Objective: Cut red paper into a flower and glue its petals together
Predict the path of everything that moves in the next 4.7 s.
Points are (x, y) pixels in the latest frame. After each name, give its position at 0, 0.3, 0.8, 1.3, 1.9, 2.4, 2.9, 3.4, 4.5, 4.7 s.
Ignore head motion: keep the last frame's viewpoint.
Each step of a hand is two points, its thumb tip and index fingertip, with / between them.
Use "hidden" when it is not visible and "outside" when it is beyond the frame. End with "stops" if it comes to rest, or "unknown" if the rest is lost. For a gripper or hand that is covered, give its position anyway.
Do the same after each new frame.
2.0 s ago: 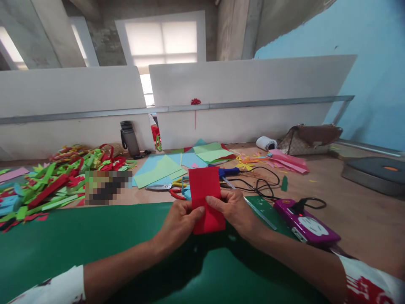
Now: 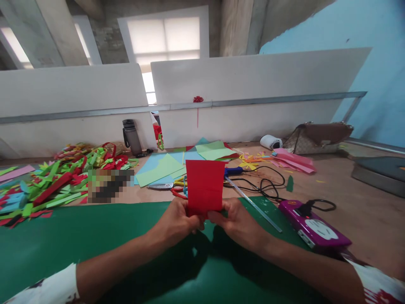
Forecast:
red paper sheet: (205, 187) (208, 186) (208, 188) (199, 186) (208, 197) (211, 242) (202, 222) (205, 213) (209, 220) (210, 220)
left hand: (200, 223)/(205, 227) (198, 218)/(197, 225) (207, 214)/(204, 223) (203, 213)/(197, 228) (211, 225)/(207, 238) (198, 200)/(207, 203) (194, 193)/(202, 194) (200, 199)/(206, 200) (213, 220)/(211, 209) (213, 220)/(212, 210)
right hand: (208, 213)/(203, 227) (209, 209)/(199, 216) (207, 212)/(202, 223) (211, 218)/(208, 227) (206, 202)/(200, 203) (220, 216)/(211, 218) (212, 248)/(200, 238) (207, 206)/(209, 218) (208, 206)/(215, 214) (209, 205)/(215, 214)

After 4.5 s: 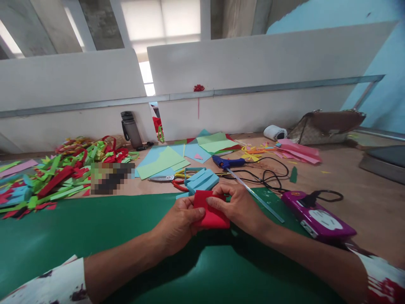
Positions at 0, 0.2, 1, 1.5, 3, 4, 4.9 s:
red paper sheet: (211, 211) (211, 211) (211, 211) (206, 209) (204, 195) (203, 200) (184, 204)
left hand: (215, 211)/(212, 200) (215, 211)/(213, 201) (213, 207)/(215, 203) (206, 203)/(206, 193) (206, 206)/(207, 217) (204, 215)/(205, 226) (188, 222)/(192, 233)
right hand: (209, 197)/(217, 205) (210, 197)/(217, 205) (210, 197)/(215, 204) (206, 195)/(207, 193) (203, 209)/(205, 214) (207, 220)/(207, 226) (183, 220)/(189, 229)

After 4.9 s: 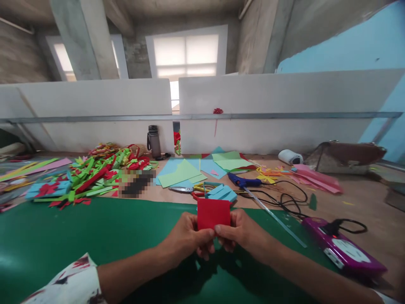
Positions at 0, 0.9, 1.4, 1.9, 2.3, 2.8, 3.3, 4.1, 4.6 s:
red paper sheet: (213, 215) (206, 205) (210, 215) (219, 204) (215, 203) (175, 183) (175, 184) (190, 192) (224, 231)
folded light blue paper: (222, 193) (222, 193) (222, 193) (222, 193) (222, 193) (222, 193) (220, 198) (226, 204) (201, 202)
left hand: (219, 231)/(220, 242) (211, 220)/(208, 226) (221, 232)/(220, 237) (209, 216)/(204, 223) (213, 203)/(226, 219) (178, 183)/(183, 188) (176, 184)/(181, 190) (188, 187)/(197, 196) (220, 227)/(218, 251)
right hand: (214, 229)/(218, 238) (227, 228)/(230, 231) (220, 232)/(217, 241) (226, 220)/(233, 229) (215, 219)/(215, 228) (216, 220)/(212, 218) (209, 180)/(209, 175) (227, 183)/(226, 178) (225, 215)/(218, 212)

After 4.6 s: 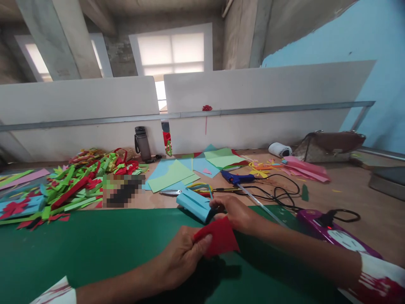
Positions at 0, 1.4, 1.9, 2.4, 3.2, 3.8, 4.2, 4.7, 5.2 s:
red paper sheet: (218, 237) (200, 210) (196, 201) (211, 217) (190, 193) (215, 200) (217, 199) (222, 223) (212, 221)
scissors with red and yellow handles: (180, 193) (215, 166) (245, 191) (243, 197) (244, 194) (254, 190) (253, 191) (240, 200) (238, 206)
folded light blue paper: (194, 205) (175, 197) stops
left hand: (213, 235)/(214, 261) (199, 205)/(205, 223) (191, 193)/(199, 195) (208, 206)/(211, 212) (189, 190)/(192, 191) (214, 200)/(222, 202) (214, 200)/(221, 204) (222, 209)/(218, 204) (214, 203)/(212, 207)
right hand: (220, 217)/(213, 214) (223, 173)/(219, 162) (234, 205)/(230, 200) (228, 216)/(223, 195) (242, 214)/(228, 205) (232, 208)/(234, 185) (234, 208)/(234, 182) (238, 223)/(223, 190) (231, 224)/(220, 197)

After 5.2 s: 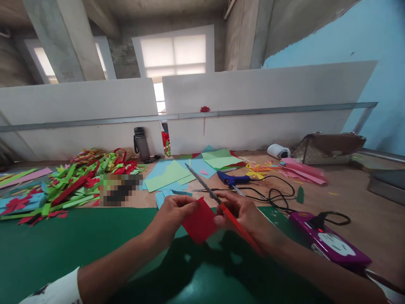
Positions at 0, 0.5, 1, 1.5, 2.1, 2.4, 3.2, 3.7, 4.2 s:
red paper sheet: (200, 220) (187, 214) (190, 220) (192, 222) (192, 222) (192, 222) (211, 222) (220, 242) (202, 206)
scissors with red and yellow handles: (221, 205) (221, 208) (220, 213) (219, 215) (219, 215) (224, 210) (229, 193) (221, 200) (228, 194)
left hand: (202, 203)/(201, 207) (184, 197)/(183, 200) (186, 200)/(187, 208) (189, 203)/(189, 210) (190, 203)/(189, 209) (189, 201)/(188, 205) (200, 212)/(194, 213) (215, 232)/(208, 240) (198, 209)/(194, 204)
right hand: (217, 223)/(209, 197) (226, 229)/(214, 200) (224, 235)/(212, 204) (224, 236)/(211, 208) (223, 237)/(214, 213) (219, 227)/(213, 207) (220, 210)/(222, 194) (214, 221)/(214, 196) (217, 213)/(217, 191)

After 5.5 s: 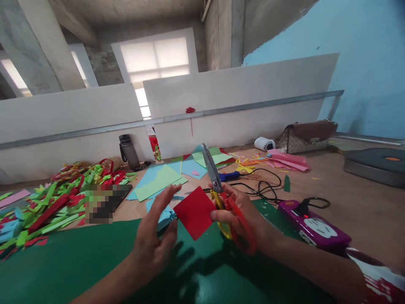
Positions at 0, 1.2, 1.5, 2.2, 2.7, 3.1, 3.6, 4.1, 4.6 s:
red paper sheet: (196, 212) (191, 227) (186, 220) (178, 218) (181, 219) (181, 219) (181, 219) (180, 218) (182, 221)
scissors with red and yellow handles: (219, 190) (210, 208) (208, 208) (207, 213) (207, 215) (207, 216) (208, 216) (210, 214) (207, 218)
left hand: (179, 215)/(174, 185) (186, 215)/(187, 214) (181, 209)/(179, 211) (173, 207)/(175, 207) (173, 207)/(175, 208) (174, 207)/(176, 210) (174, 207)/(175, 210) (174, 206)/(175, 209) (175, 210)/(176, 211)
right hand: (210, 215)/(210, 192) (205, 229)/(201, 199) (202, 223)/(197, 201) (214, 235)/(200, 212) (212, 239)/(198, 213) (212, 237)/(197, 213) (211, 240)/(202, 223) (218, 244)/(205, 219) (214, 243)/(206, 223)

